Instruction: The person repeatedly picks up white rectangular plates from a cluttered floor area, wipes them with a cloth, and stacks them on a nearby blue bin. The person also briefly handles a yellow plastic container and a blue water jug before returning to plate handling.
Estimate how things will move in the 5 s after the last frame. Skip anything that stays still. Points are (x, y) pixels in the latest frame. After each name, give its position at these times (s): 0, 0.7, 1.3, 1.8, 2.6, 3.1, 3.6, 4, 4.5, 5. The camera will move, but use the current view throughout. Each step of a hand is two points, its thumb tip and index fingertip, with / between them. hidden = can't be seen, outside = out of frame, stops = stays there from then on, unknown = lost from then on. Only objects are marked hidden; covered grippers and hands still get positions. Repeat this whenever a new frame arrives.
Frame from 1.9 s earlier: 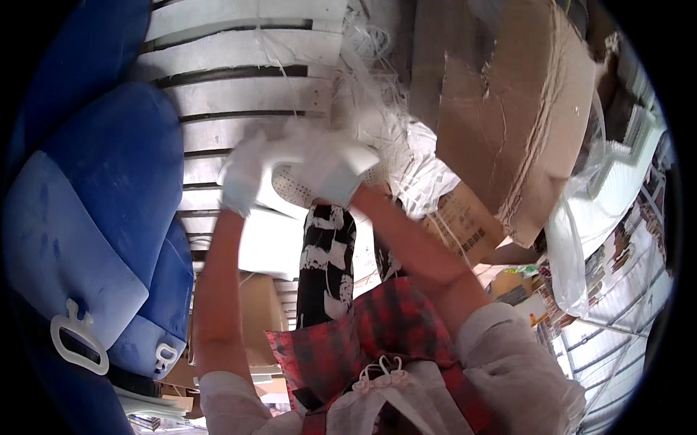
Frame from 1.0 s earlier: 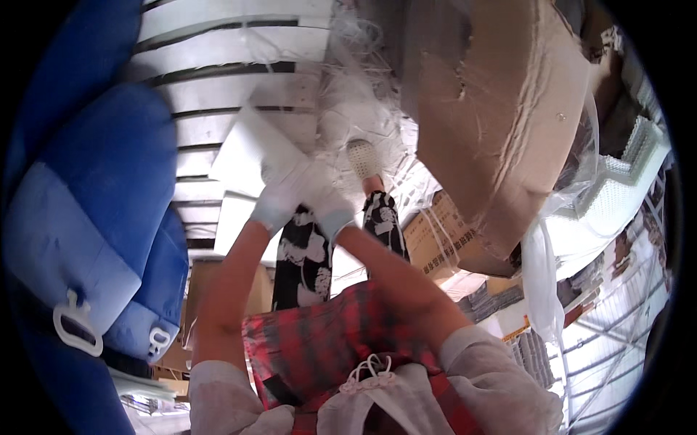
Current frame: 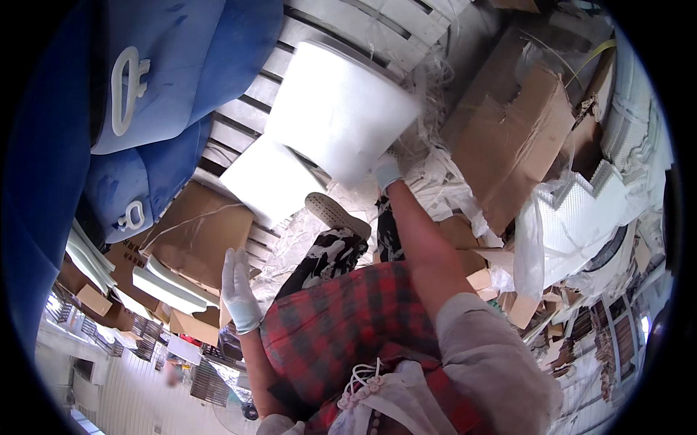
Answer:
white ribbed square sheets: (340, 111) (333, 123) (342, 146) (331, 132) (361, 148) (342, 125) (349, 141) (306, 217) (356, 298) (254, 206)
left hand: (238, 269)/(231, 252) (315, 130)/(301, 103) (331, 135)/(329, 114) (276, 112)/(263, 93) (337, 175)/(321, 161) (313, 103)/(298, 74) (315, 148)/(311, 139) (202, 277)/(246, 235) (262, 359)/(288, 317) (211, 353)/(209, 332)
right hand: (364, 158)/(370, 149) (339, 74)/(337, 61) (334, 143)/(338, 120) (305, 86)/(316, 74) (346, 176)/(331, 161) (408, 109)/(413, 107) (398, 149)/(392, 146) (389, 205)/(376, 212) (308, 306)/(310, 296) (136, 243)/(175, 213)

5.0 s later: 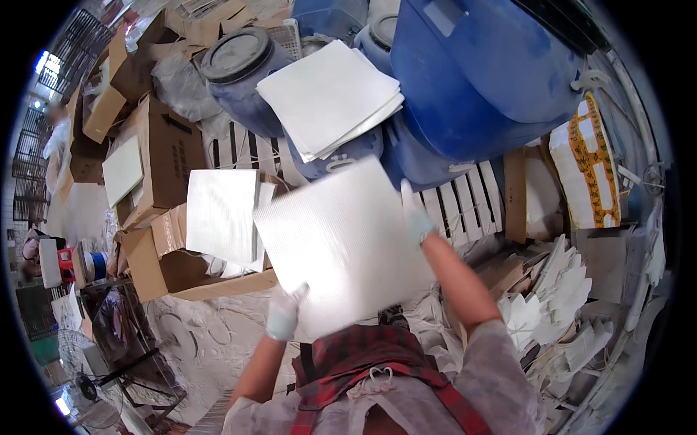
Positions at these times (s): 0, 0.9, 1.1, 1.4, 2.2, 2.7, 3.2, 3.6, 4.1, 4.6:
white ribbed square sheets: (343, 245) (262, 132) hidden hidden hidden hidden hidden hidden hidden hidden
white ribbed square sheets: (438, 218) (438, 218) (438, 218) (340, 235) (393, 245) (419, 235) (423, 235) (436, 235) (420, 247) (422, 249)
left hand: (304, 288)/(303, 275) (345, 305)/(345, 305) (326, 291)/(321, 287) (302, 267)/(291, 263) (373, 287)/(370, 274) (378, 251)/(376, 236) (395, 230)/(400, 213) (368, 247)/(376, 239) (431, 226)/(444, 217) (379, 265)/(384, 264)
right hand: (401, 187)/(394, 201) (391, 250)/(395, 253) (377, 262)/(379, 262) (363, 256)/(364, 257) (415, 254)/(418, 251) (415, 232)/(416, 225) (399, 224)/(400, 222) (379, 250)/(381, 244) (419, 257)/(421, 255) (374, 283)/(387, 280)

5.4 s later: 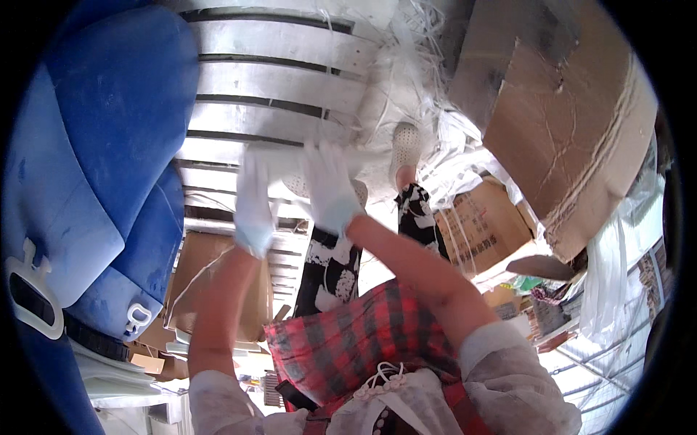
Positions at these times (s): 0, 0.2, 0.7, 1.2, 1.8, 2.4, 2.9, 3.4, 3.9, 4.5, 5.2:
white ribbed square sheets: (296, 169) (310, 185) (284, 164) (307, 134) (288, 148) (296, 143) (314, 134) (304, 140) (303, 144) (318, 139) (316, 134)
left hand: (284, 193)/(266, 160) (303, 240)/(280, 217) (292, 316)/(268, 306) (315, 334)/(294, 325) (261, 139)/(238, 117) (322, 215)/(312, 194) (266, 188)/(250, 169) (256, 170)/(236, 150) (307, 157)/(319, 130) (306, 120)/(318, 98) (311, 139)/(319, 113)
right hand: (297, 196)/(306, 156) (312, 229)/(308, 201) (302, 161)/(308, 147) (354, 177)/(354, 170) (259, 101)/(263, 93) (348, 185)/(336, 168) (268, 148)/(267, 145) (374, 150)/(372, 132) (331, 177)/(350, 151) (364, 131)/(361, 121) (325, 188)/(337, 171)

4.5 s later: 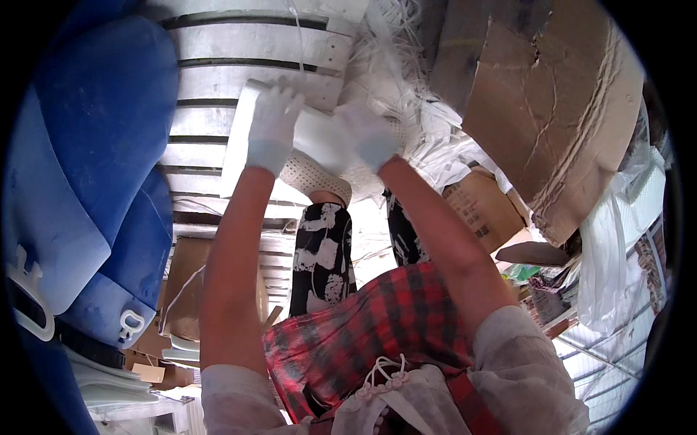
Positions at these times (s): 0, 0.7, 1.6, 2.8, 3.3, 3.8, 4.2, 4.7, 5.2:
white ribbed square sheets: (300, 136) (297, 132) (287, 141) (286, 361) (119, 427) (110, 388) (129, 369) stops
white ribbed square sheets: (199, 354) (199, 354) (199, 354) (199, 354) (199, 354) (199, 354) (200, 354) (205, 389) (213, 420)
left hand: (287, 118)/(299, 96) (292, 137)/(298, 110) (238, 253)/(234, 239) (303, 418)/(279, 387) (148, 422)/(132, 406) (251, 318)/(249, 313) (227, 312)/(232, 293) (222, 338)/(224, 325) (221, 376)/(215, 365)
right hand: (345, 126)/(342, 116) (309, 185)/(321, 168) (323, 130)/(345, 105) (367, 361)/(340, 326) unknown

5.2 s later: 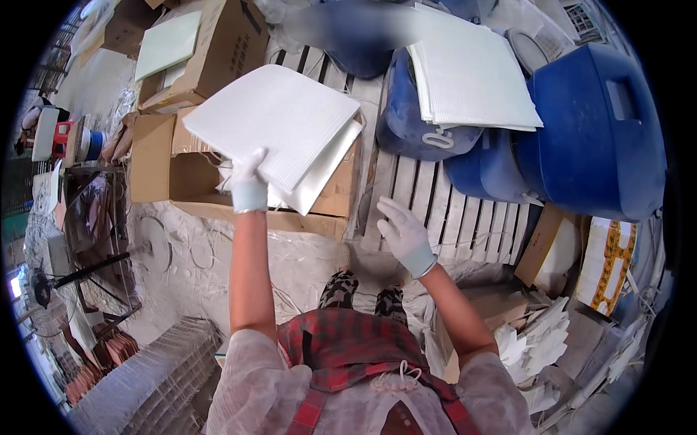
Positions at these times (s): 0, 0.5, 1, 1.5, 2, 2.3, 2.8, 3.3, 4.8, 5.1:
white ribbed square sheets: (274, 125) (449, 238) (438, 230) (450, 232) (453, 233) (451, 236) (442, 214) (447, 248) (464, 248) (475, 251)
white ribbed square sheets: hidden hidden hidden hidden (430, 211) (423, 208) (403, 210) (397, 221) (447, 211) (447, 211)
left hand: (260, 151)/(258, 139) (375, 278)/(360, 255) (404, 264)/(395, 247) (421, 211)/(419, 197) (417, 210)/(417, 200) (410, 210)/(407, 203) (395, 220)/(388, 218) (362, 205)/(355, 195) (437, 229)/(438, 220) (433, 231)/(432, 229)
right hand: (382, 226)/(383, 207) (407, 256)/(414, 230) (406, 240)/(409, 233) (407, 244)/(413, 233) (411, 245)/(415, 233) (418, 217)/(424, 214) (402, 224)/(406, 223) (459, 263)/(456, 260) (444, 224)/(442, 223) (435, 230)/(432, 232)

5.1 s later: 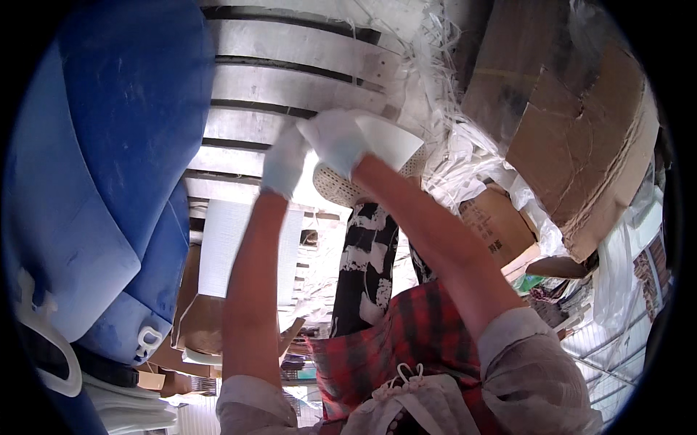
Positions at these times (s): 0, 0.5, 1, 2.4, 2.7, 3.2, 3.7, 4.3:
white ribbed square sheets: (354, 147) (359, 148) (353, 155) (346, 151) (330, 143) (323, 149) (320, 149) (318, 135)
left hand: (310, 141)/(308, 131) (316, 165)/(298, 129) (347, 120)/(343, 114) (296, 125)/(292, 98) (288, 112)/(287, 97) (334, 261)/(322, 245) (352, 357)/(342, 350) (276, 170)/(251, 149)
right hand: (309, 136)/(313, 137) (337, 152)/(337, 128) (378, 150)/(379, 140) (392, 139)/(393, 123) (345, 134)/(381, 106) (359, 140)/(365, 127) (375, 176)/(371, 165) (284, 81)/(271, 69)

